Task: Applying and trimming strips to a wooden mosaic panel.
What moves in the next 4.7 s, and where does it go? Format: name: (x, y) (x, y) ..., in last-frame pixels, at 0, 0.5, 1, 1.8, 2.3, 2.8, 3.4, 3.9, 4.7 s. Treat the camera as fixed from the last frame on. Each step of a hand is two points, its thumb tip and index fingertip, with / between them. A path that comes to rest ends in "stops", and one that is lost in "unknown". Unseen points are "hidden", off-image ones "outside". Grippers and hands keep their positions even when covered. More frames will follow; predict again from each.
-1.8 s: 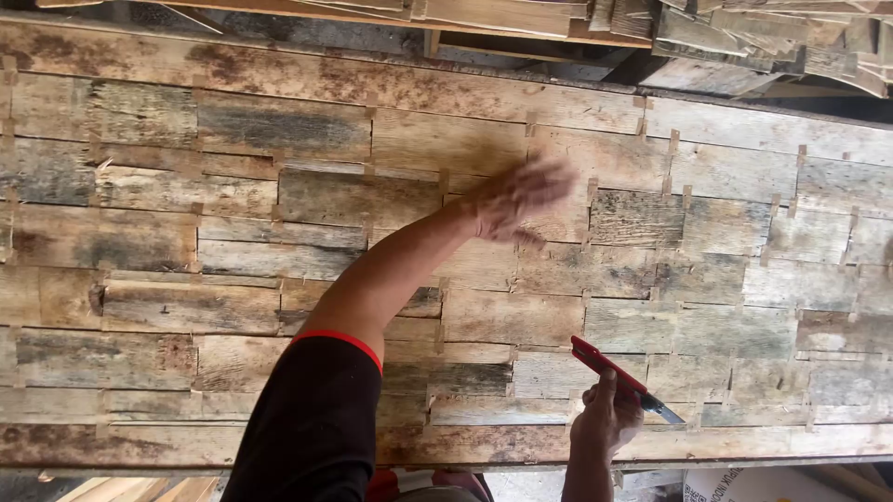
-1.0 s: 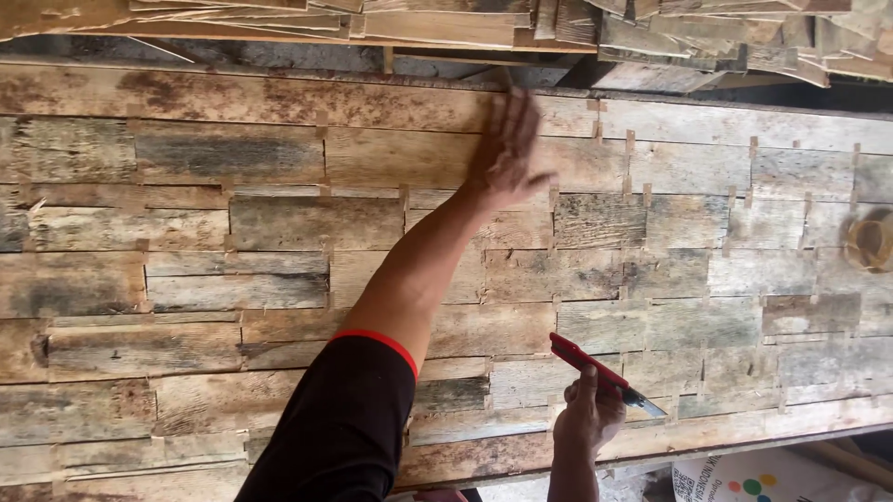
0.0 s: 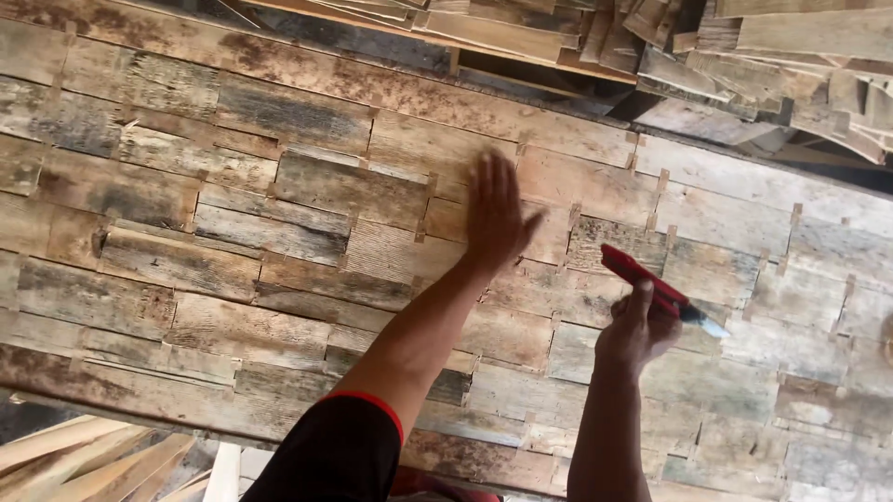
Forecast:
red utility knife: (659, 289) (571, 184) (562, 177) (689, 183) (678, 165) (667, 154) (578, 130) (566, 140) (567, 146)
left hand: (545, 198)/(504, 152) (571, 299)/(553, 227) (572, 294)/(550, 223) (566, 299)/(547, 227) stops
right hand: (648, 282)/(633, 290) (547, 187)/(556, 187) (547, 180)/(554, 182) (675, 180)/(684, 187) (652, 162)/(663, 164) (658, 148)/(666, 155) (553, 130)/(562, 132) (549, 139)/(556, 141) (546, 149)/(553, 153)

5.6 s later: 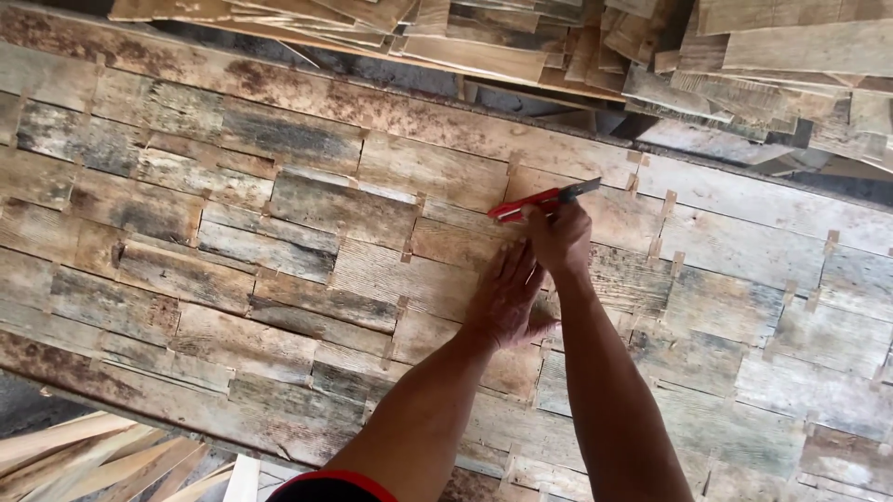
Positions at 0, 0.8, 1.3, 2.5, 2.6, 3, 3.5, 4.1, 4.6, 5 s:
red utility knife: (546, 198) (641, 224) (690, 298) (782, 449) (784, 450) (801, 450) (764, 428) (655, 323) (566, 300) (595, 306)
left hand: (558, 319)/(541, 246) (561, 321)/(547, 247) (573, 310)/(549, 249) (644, 336)/(650, 267) (638, 313)/(618, 241) (662, 433)/(681, 359) (598, 447)/(625, 383) (599, 413)/(588, 348) (574, 483)/(580, 412) (523, 354)/(479, 300)
right hand: (538, 198)/(545, 197) (614, 224)/(620, 225) (667, 287)/(672, 290) (763, 433)/(761, 443) (765, 431)/(763, 443) (788, 429)/(776, 439) (745, 412)/(753, 426) (635, 316)/(645, 317) (540, 304)/(549, 303) (575, 303)/(587, 304)

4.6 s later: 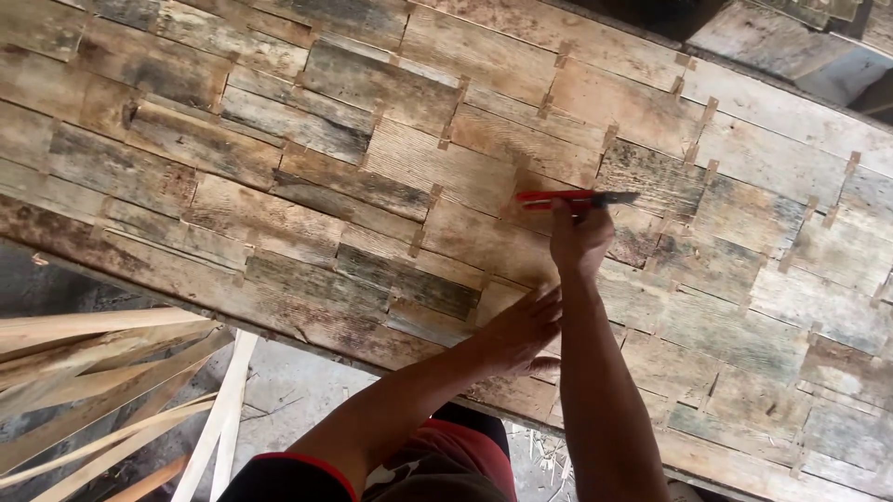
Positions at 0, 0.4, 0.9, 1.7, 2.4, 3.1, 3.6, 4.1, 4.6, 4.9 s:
red utility knife: (576, 198) (604, 203) (575, 201) (576, 245) (623, 214) (628, 302) (715, 448) (698, 452) (671, 434) (660, 432)
left hand: (565, 368)/(577, 305) (528, 250)/(488, 195) (532, 359)/(529, 294) (496, 407)/(516, 343) (504, 393)/(506, 320) (515, 388)/(519, 320) (535, 457)/(588, 414) (529, 499)/(589, 458) (514, 501)/(560, 457) (535, 429)/(535, 365)
right hand: (550, 201)/(557, 202) (585, 200)/(595, 203) (553, 200)/(562, 202) (556, 245)/(560, 247) (601, 205)/(607, 211) (604, 293)/(611, 296) (704, 426)/(702, 428) (687, 432)/(680, 436) (653, 419)/(649, 431) (644, 420)/(646, 429)

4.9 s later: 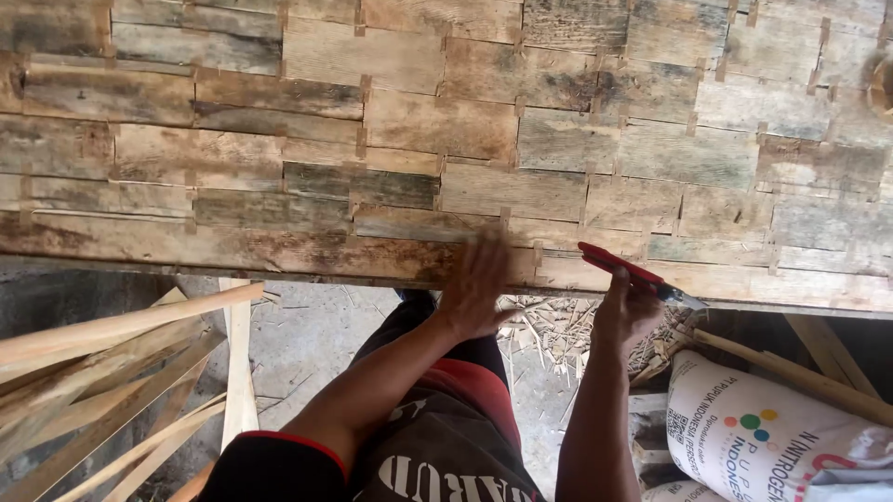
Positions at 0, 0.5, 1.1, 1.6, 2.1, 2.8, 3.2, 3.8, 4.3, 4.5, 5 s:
red utility knife: (639, 275) (605, 258) (678, 257) (736, 283) (770, 288) (754, 293) (765, 302) (763, 310) (756, 295) (756, 283) (750, 259)
left hand: (524, 309)/(507, 248) (573, 384)/(588, 329) (591, 275)/(550, 222) (609, 238)/(568, 185) (643, 306)/(647, 259) (630, 262)/(609, 192) (583, 163)/(525, 120) (636, 241)/(661, 183) (644, 242)/(671, 180) (599, 124)/(550, 80) (623, 167)/(609, 100)
right hand: (622, 269)/(626, 278) (587, 257)/(592, 263) (658, 253)/(666, 253) (714, 277)/(717, 279) (747, 279)/(745, 281) (735, 286)/(734, 289) (742, 295)/(744, 296) (744, 301)/(746, 301) (735, 288)/(735, 287) (736, 276)/(732, 279) (729, 251)/(727, 254)

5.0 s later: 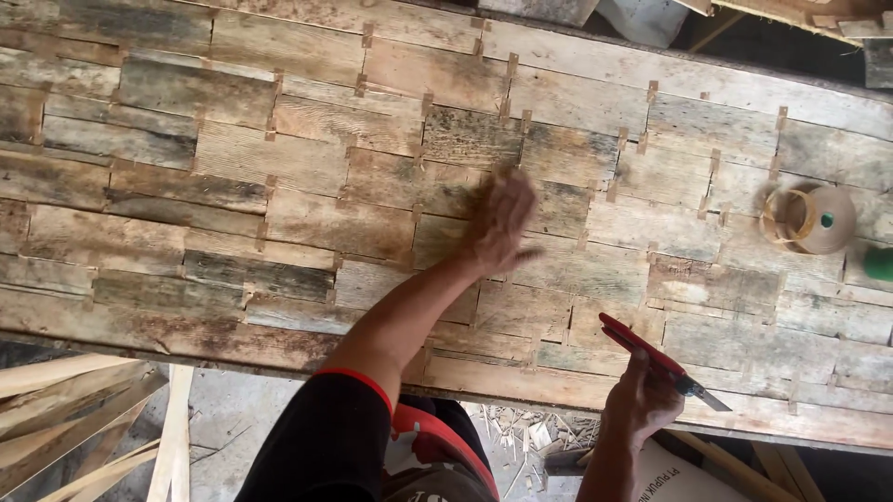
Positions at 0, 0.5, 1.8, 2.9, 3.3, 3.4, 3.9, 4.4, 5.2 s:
red utility knife: (661, 361) (648, 342) (640, 241) (687, 246) (707, 262) (704, 270) (709, 284) (707, 301) (604, 218)
left hand: (544, 252)/(533, 186) (492, 229)/(455, 177) (545, 269)/(566, 215) (558, 218)/(605, 182) (587, 166)/(596, 105) (575, 218)/(620, 174) (615, 226)/(623, 198) (593, 246)/(601, 184) (566, 365)/(603, 322)
right hand: (641, 350)/(641, 352) (629, 329)/(630, 333) (621, 235)/(622, 242) (666, 234)/(667, 245) (689, 248)/(691, 263) (689, 254)/(690, 268) (693, 268)/(691, 281) (694, 287)/(693, 300) (594, 218)/(599, 223)

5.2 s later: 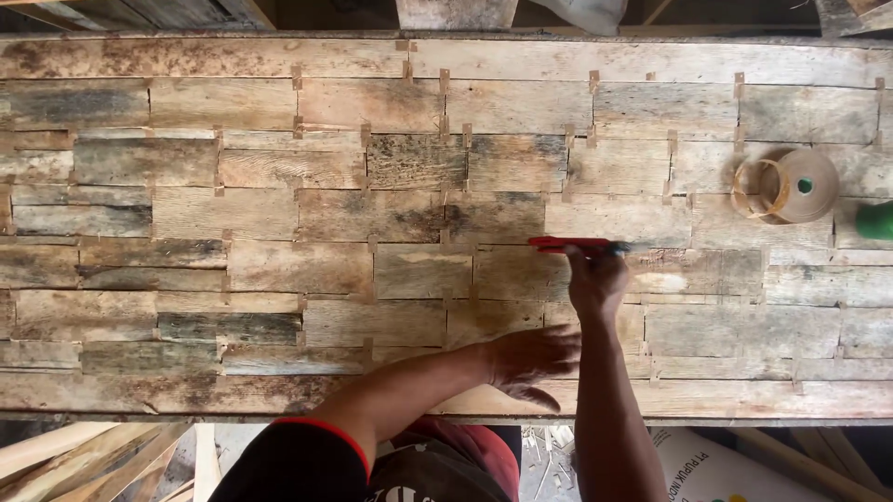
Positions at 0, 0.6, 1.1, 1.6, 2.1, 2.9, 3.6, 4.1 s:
red utility knife: (586, 244) (567, 234) (531, 227) (557, 223) (533, 224) (519, 248) (514, 256) (502, 261)
left hand: (557, 413)/(593, 362) (512, 333)/(493, 269) (503, 386)/(505, 322) (466, 416)/(458, 351) (491, 416)/(463, 360) (509, 401)/(473, 346) stops
right hand: (575, 246)/(582, 250) (554, 237)/(558, 239) (522, 230)/(528, 230) (531, 229)/(539, 231) (524, 226)/(533, 226) (509, 256)/(515, 253) (504, 265)/(513, 261) (488, 278)/(497, 272)

